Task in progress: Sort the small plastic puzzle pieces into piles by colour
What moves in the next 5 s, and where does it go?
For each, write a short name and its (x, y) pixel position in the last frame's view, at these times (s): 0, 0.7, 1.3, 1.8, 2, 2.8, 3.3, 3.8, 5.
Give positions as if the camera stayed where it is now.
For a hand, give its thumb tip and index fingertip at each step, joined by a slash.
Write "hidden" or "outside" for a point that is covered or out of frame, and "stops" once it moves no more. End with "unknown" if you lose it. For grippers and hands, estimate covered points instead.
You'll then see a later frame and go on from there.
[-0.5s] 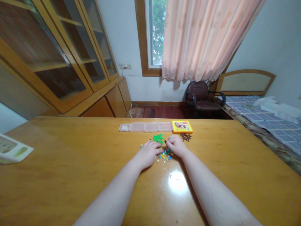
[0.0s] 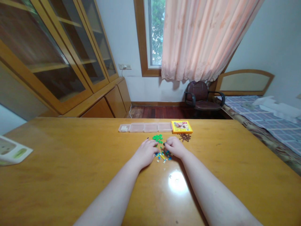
left hand: (155, 153)/(160, 153) (157, 154)/(162, 155) (157, 156)/(160, 158) (154, 153)/(160, 149) (155, 152)/(161, 149) (160, 156)/(166, 153) (159, 156)/(165, 154) (159, 157)/(165, 155) (163, 158)/(168, 151)
right hand: (164, 144)/(167, 152) (163, 146)/(166, 153) (162, 145)/(166, 152) (163, 142)/(165, 149) (164, 142)/(166, 149) (169, 136)/(166, 140) (169, 136)/(166, 141) (168, 137)/(167, 145) (169, 135)/(170, 145)

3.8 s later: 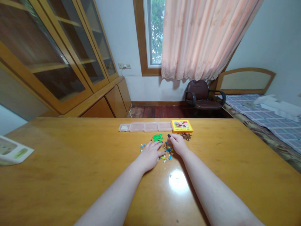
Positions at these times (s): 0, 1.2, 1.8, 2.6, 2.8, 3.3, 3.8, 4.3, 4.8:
left hand: (160, 156)/(166, 154) (164, 157)/(168, 150) (158, 154)/(159, 145) (161, 155)/(160, 144) (160, 156)/(159, 145) (159, 155)/(158, 146) (160, 154)/(157, 142) (159, 145)/(155, 135) (155, 143)/(153, 135)
right hand: (169, 137)/(168, 144) (170, 135)/(170, 145) (165, 139)/(163, 145) (166, 138)/(165, 145) (166, 137)/(166, 145) (166, 138)/(166, 146) (167, 136)/(167, 143) (163, 141)/(161, 136) (168, 139)/(164, 133)

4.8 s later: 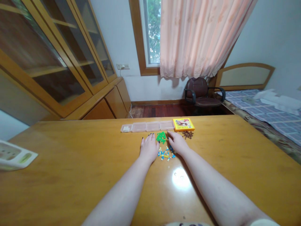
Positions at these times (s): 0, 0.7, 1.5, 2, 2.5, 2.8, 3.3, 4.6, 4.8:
pile of green plastic pieces: (162, 137) (163, 135) (168, 133) (166, 137) (166, 134) (167, 134) (166, 133) (168, 134) (168, 134)
left hand: (158, 142)/(155, 135) (141, 132)/(145, 130) (147, 133)/(151, 134) (148, 134)/(152, 135) stops
right hand: (170, 138)/(166, 132) (155, 153)/(154, 140) (159, 145)/(160, 135) (174, 134)/(173, 142) (171, 134)/(173, 142) (172, 132)/(174, 141) (165, 133)/(168, 141) (155, 140)/(160, 148) (155, 139)/(161, 147)

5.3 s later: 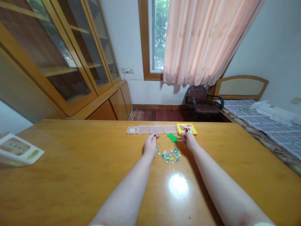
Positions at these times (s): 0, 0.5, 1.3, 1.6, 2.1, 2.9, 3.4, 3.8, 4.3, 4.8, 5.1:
pile of blue, yellow and white plastic pieces: (169, 156) (169, 156) (169, 156) (169, 156) (169, 156) (169, 156) (173, 157) (177, 158) (169, 155) (162, 152) (159, 151)
left hand: (155, 137)/(158, 137) (154, 137)/(158, 137) (154, 136)/(157, 137) (154, 137)/(157, 137) (154, 136)/(158, 137) (154, 137)/(158, 137) (162, 155)/(158, 144) (178, 160)/(175, 146) (180, 156)/(181, 148) (167, 152)/(168, 144) (155, 139)/(159, 134)
right hand: (185, 131)/(186, 141) (184, 132)/(185, 141) (186, 131)/(185, 142) (187, 132)/(186, 144) (186, 133)/(182, 143) (182, 136)/(182, 146) (180, 149)/(172, 146) (189, 143)/(184, 142) (194, 143)/(190, 146) (179, 145)/(178, 150) (170, 144)/(171, 149)

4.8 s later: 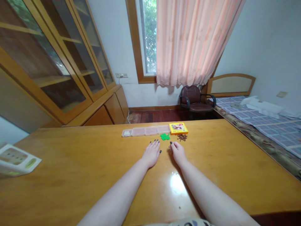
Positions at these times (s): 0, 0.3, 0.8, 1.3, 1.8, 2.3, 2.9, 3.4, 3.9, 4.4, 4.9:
left hand: (160, 152)/(161, 143) (149, 140)/(152, 135) (145, 145)/(150, 144) (146, 146)/(151, 142) (140, 149)/(146, 150) (144, 148)/(151, 145) (145, 147)/(150, 147) (144, 147)/(148, 148) (144, 147)/(149, 145) (146, 148)/(149, 148) (147, 150)/(153, 147)
right hand: (171, 144)/(170, 149) (163, 144)/(164, 148) (157, 145)/(154, 145) (157, 143)/(153, 142) (157, 145)/(152, 143) (156, 142)/(159, 149) (155, 142)/(156, 148) (155, 141)/(155, 147) (155, 146)/(151, 146) (155, 145)/(153, 148) (156, 142)/(156, 148)

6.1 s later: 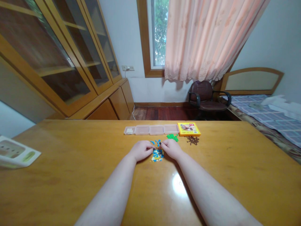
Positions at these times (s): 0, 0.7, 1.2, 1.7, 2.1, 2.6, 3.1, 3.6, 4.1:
left hand: (153, 150)/(156, 151) (152, 147)/(152, 150) (153, 149)/(150, 155) (153, 148)/(153, 152) (152, 146)/(152, 150) (151, 144)/(149, 151) (152, 146)/(150, 152) (154, 148)/(153, 152) (154, 149)/(148, 155)

